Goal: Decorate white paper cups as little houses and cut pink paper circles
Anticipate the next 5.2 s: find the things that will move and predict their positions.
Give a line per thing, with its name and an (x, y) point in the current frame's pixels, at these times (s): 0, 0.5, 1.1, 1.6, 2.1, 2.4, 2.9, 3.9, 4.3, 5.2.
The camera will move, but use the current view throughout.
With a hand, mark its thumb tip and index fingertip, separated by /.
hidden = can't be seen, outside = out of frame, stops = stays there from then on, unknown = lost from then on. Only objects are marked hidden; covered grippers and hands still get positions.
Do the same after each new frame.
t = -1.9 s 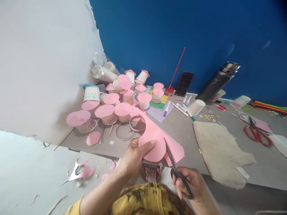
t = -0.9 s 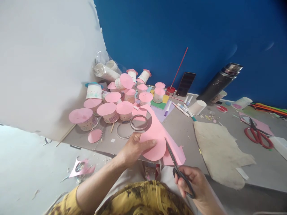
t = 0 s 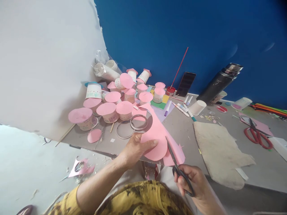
black-handled scissors: (177, 168) (179, 167) (178, 167) (185, 168) (198, 171) (191, 169) (187, 167) (184, 164) stops
pink paper circle: (154, 146) (155, 145) (155, 142) (157, 143) (156, 140) (155, 141) (156, 149) (158, 147) (159, 148) (158, 150)
pink paper sheet with cutouts: (165, 137) (168, 135) (168, 135) (169, 140) (169, 141) (169, 144) (172, 143) (171, 140) (173, 142) (175, 146)
left hand: (161, 141)/(162, 143) (162, 142)/(162, 138) (161, 140)/(160, 143) (163, 140)/(163, 143) (161, 137)/(162, 138) (161, 138)/(162, 139) (164, 147)/(167, 144) (164, 146)/(165, 146) (164, 146)/(166, 146) (163, 150)/(165, 150)
right hand: (176, 178)/(176, 185) (178, 177)/(175, 182) (178, 175)/(176, 183) (188, 176)/(186, 187) (206, 184)/(197, 194) (200, 180)/(193, 192) (198, 177)/(188, 188) (189, 172)/(185, 184) (190, 172)/(190, 186) (187, 174)/(188, 185)

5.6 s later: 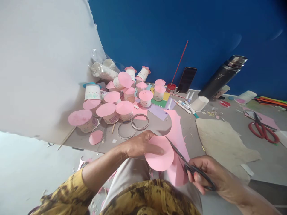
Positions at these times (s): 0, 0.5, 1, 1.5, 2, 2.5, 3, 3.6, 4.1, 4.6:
black-handled scissors: (188, 164) (187, 163) (187, 162) (187, 163) (187, 164) (186, 162) (185, 161) (178, 145) (176, 141) (178, 115)
pink paper circle: (160, 153) (159, 152) (159, 150) (158, 151) (157, 151) (157, 150) (155, 146) (152, 132) (154, 128) (160, 121)
pink paper sheet with cutouts: (178, 151) (178, 152) (177, 156) (178, 157) (178, 156) (176, 157) (173, 159) (165, 151) (164, 148) (166, 146)
left hand: (167, 155)/(168, 153) (160, 144)/(161, 148) (160, 144)/(158, 148) (161, 144)/(157, 148) (160, 144)/(157, 147) (161, 143)/(158, 147) (158, 137)/(154, 142) (154, 123)/(147, 130) (155, 120)/(150, 126) (163, 112)/(153, 118)
right hand: (192, 176)/(193, 185) (191, 174)/(194, 184) (191, 172)/(193, 183) (191, 173)/(193, 184) (190, 173)/(195, 185) (189, 171)/(193, 182) (187, 168)/(191, 180) (178, 153)/(184, 161) (175, 145)/(181, 153) (181, 116)/(173, 126)

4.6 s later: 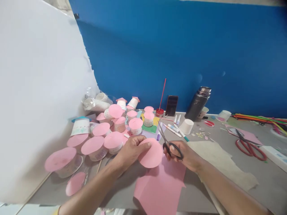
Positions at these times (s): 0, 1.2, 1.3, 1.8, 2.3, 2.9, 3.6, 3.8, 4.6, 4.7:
black-handled scissors: (167, 143) (166, 155) (166, 155) (166, 155) (166, 154) (166, 156) (166, 154) stops
left hand: (152, 143)/(144, 150) (151, 145)/(146, 148) (151, 145)/(146, 148) (151, 145)/(146, 148) (151, 147)/(146, 149) (151, 148)/(146, 150) (150, 143)/(146, 145) (151, 143)/(146, 145) (151, 143)/(145, 145) (151, 141)/(144, 144)
right hand: (170, 146)/(166, 156) (169, 161)/(172, 168) (169, 161)/(172, 169) (168, 161)/(173, 168) (170, 161)/(173, 168) (169, 163)/(173, 169) (170, 160)/(170, 168) (170, 160)/(170, 168) (167, 159)/(172, 167) (168, 157)/(170, 166)

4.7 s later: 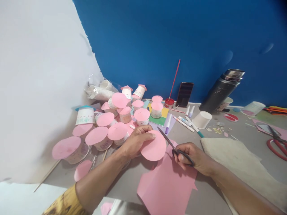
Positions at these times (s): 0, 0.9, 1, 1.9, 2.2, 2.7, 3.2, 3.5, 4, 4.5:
black-handled scissors: (174, 149) (177, 141) (180, 140) outside outside outside (190, 164) (187, 162) (186, 160) (194, 177)
pink paper circle: (153, 145) (159, 142) (160, 144) (168, 186) (168, 185) (166, 181) (173, 185) (172, 170) (167, 162) (177, 176)
left hand: (157, 136)/(149, 137) (159, 134)/(160, 132) (159, 136)/(159, 133) (165, 185)/(162, 154) (163, 183)/(162, 155) (163, 180)/(159, 154) (171, 180)/(170, 166) (172, 168)/(170, 163) (165, 160)/(165, 150) (177, 193)/(184, 169)
right hand: (178, 156)/(179, 163) (174, 142)/(184, 148) (175, 142)/(183, 149) outside outside outside/(192, 207) (194, 168)/(195, 164) (193, 165)/(194, 166) (192, 163)/(190, 162) (189, 183)/(186, 183)

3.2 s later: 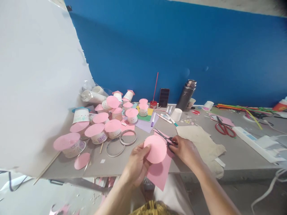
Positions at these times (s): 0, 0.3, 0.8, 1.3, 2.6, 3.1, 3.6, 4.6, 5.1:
black-handled scissors: (167, 140) (166, 141) (164, 138) (162, 132) stops
pink paper circle: (155, 149) (155, 145) (152, 140) (157, 142) (155, 147) (153, 149) (154, 146) (156, 148) (157, 148)
left hand: (154, 144)/(154, 141) (155, 142)/(154, 142) (150, 137)/(150, 134) (156, 144)/(162, 138) (155, 143)/(158, 147) (156, 146)/(157, 151) (159, 147)/(157, 153) (159, 150)/(159, 155) (160, 152)/(160, 156)
right hand: (171, 146)/(172, 144) (172, 146)/(172, 146) (170, 144)/(169, 143) (164, 146)/(163, 147) (162, 144)/(164, 146) (158, 142)/(160, 150) (159, 141)/(160, 148) (156, 148)/(158, 149) (158, 150)/(158, 146)

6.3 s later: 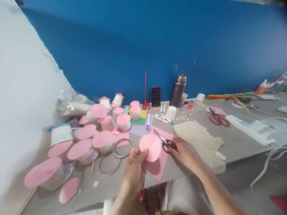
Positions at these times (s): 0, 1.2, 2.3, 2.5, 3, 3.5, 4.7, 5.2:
black-handled scissors: (165, 141) (166, 172) (164, 173) (164, 173) (164, 172) (164, 174) (165, 174) (183, 141)
pink paper circle: (150, 148) (144, 145) (146, 148) (145, 148) (145, 149) (146, 151) (148, 152) (141, 153)
left hand: (150, 148)/(150, 145) (139, 146)/(140, 147) (141, 149)/(138, 158) (141, 149)/(138, 158) (142, 150)/(141, 154) (144, 150)/(147, 152) (143, 153)/(143, 152) (140, 153)/(139, 151)
right hand: (169, 147)/(171, 147) (167, 188)/(164, 186) (160, 187)/(172, 188) (160, 187)/(172, 189) (160, 186)/(174, 188) (161, 190)/(175, 189) (162, 187)/(178, 186) (180, 146)/(189, 150)

